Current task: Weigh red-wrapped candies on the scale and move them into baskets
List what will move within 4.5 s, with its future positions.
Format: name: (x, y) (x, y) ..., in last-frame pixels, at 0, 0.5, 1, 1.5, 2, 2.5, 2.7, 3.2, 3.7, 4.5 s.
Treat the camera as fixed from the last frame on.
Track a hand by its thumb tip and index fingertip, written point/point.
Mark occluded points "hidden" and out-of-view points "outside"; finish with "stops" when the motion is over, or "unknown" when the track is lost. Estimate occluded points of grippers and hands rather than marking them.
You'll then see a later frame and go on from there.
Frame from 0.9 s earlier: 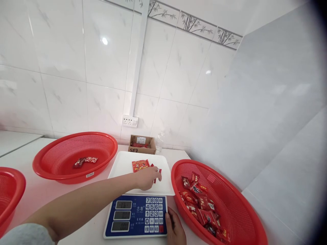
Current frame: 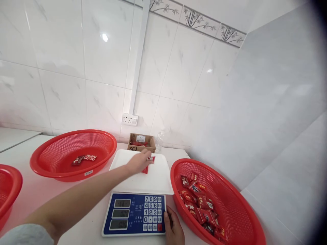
small red candy with black-and-white label: (152, 159) (125, 158) (98, 157) stops
large red-orange snack packet: (145, 169) (145, 169) (142, 166) (121, 147) (102, 156) (88, 164) stops
left hand: (152, 161)/(150, 159) (107, 143)/(105, 139) (144, 174)/(146, 161) (125, 151)/(121, 137) (103, 161)/(102, 157) (117, 159)/(117, 154) (125, 162)/(125, 155) (125, 172)/(127, 163) stops
right hand: (166, 212)/(163, 207) (166, 212)/(163, 208) (166, 212)/(163, 207) (165, 213)/(164, 208) (166, 211)/(164, 207) (174, 220)/(172, 213) (189, 227)/(182, 222) (190, 212)/(183, 205) (191, 215)/(188, 196) (196, 205)/(194, 199)

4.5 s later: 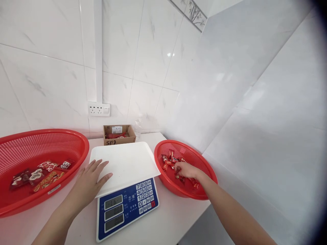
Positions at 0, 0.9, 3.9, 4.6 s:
small orange-red candy: hidden hidden (180, 161) (135, 155)
left hand: (109, 173)/(107, 162) (114, 179)/(114, 166) (122, 190)/(123, 173) (133, 196)/(133, 175)
right hand: (179, 176)/(177, 173) (130, 169)/(125, 162) (178, 160)/(175, 160) (133, 157)/(131, 151)

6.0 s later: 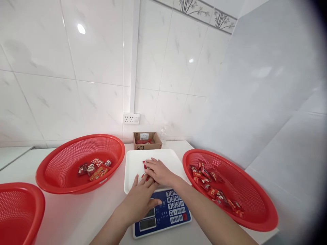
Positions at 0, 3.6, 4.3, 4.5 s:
red candy with dark print: (145, 165) (168, 166) stops
red candy with round white label: hidden (220, 180) (155, 172) (155, 171)
right hand: (146, 168)/(143, 163) (219, 179)/(219, 180) (155, 172)/(154, 169) (155, 174)/(154, 171)

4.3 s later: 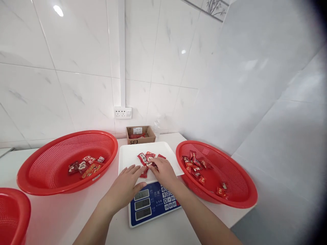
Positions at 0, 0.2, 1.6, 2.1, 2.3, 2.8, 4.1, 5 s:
red candy with yellow lettering: hidden hidden (156, 170) (158, 171) (158, 171) (160, 172) (163, 170) (167, 168)
small red candy with pale print: (144, 172) (144, 172) (149, 173) (149, 174) (149, 175) (150, 176) (151, 170) (155, 169)
left hand: (145, 182)/(148, 169) (146, 182)/(148, 168) (154, 186)/(152, 174) (159, 177)/(154, 164) (162, 177)/(156, 165) (159, 174)/(152, 154) (150, 175)/(148, 163) (153, 175)/(151, 162)
right hand: (149, 164)/(148, 162) (149, 167)/(148, 163) (157, 168)/(154, 162) (175, 183)/(170, 179) (169, 174)/(162, 167) (161, 167)/(156, 164) (161, 163)/(157, 161) (160, 167)/(158, 165)

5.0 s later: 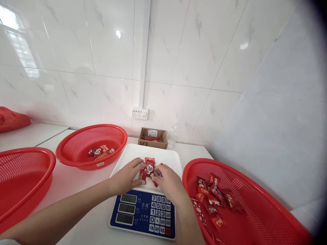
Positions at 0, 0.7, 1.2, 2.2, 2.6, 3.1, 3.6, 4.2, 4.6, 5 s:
red candy with yellow lettering: (155, 180) (155, 175) (157, 174) (157, 174) (157, 174) (157, 174) (158, 169) stops
small orange-red candy: (150, 161) (150, 161) (150, 161) (152, 157) stops
red candy with round white label: (150, 169) (154, 166) (149, 166) (148, 166) (147, 166) (149, 167) (148, 164) (146, 161) stops
small red candy with pale print: (143, 176) (143, 176) (143, 176) (143, 176) (143, 176) hidden hidden (144, 167) stops
left hand: (144, 182)/(147, 168) (158, 177)/(157, 158) (138, 164)/(144, 160) (150, 164)/(157, 161) (148, 168)/(150, 163) (158, 178)/(156, 154) (159, 169)/(160, 158) (143, 173)/(147, 153) (149, 176)/(150, 157) (139, 173)/(145, 172)
right hand: (155, 177)/(153, 174) (157, 171)/(153, 164) (159, 170)/(154, 163) (180, 154)/(179, 153) (179, 155)/(185, 151) (178, 154)/(184, 149) (179, 155)/(186, 149) (174, 154)/(182, 147) stops

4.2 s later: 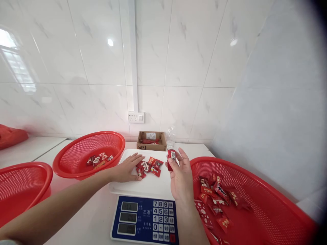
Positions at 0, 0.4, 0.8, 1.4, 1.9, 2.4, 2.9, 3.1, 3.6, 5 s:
red candy with dark print: (157, 164) (157, 164) (157, 164) (157, 164) (157, 164) (157, 164) (161, 162) (161, 162) (159, 166) (158, 171)
red candy with round white label: (145, 166) (145, 167) (144, 165) (143, 165) (143, 164) (143, 164) (138, 163) (138, 163) hidden hidden
small red candy with pale print: (141, 173) (141, 173) (142, 174) (148, 176) (150, 178) (153, 180) (152, 181) (151, 181) (150, 181) (148, 177)
left hand: (142, 179)/(145, 157) (149, 182)/(149, 161) (138, 179)/(144, 178) (150, 179)/(149, 179) (145, 177)/(148, 180) (147, 179)/(152, 184) (160, 176)/(161, 159) (162, 175)/(163, 161) (161, 173)/(160, 164) (153, 181)/(156, 167)
right hand: (170, 157)/(179, 149) (170, 157)/(178, 149) (172, 156)/(180, 149) (172, 157)/(180, 149) (172, 157)/(180, 149) (171, 156)/(179, 149) (172, 156)/(179, 149) (173, 156)/(180, 149) (174, 156)/(180, 149) (165, 161)/(167, 149)

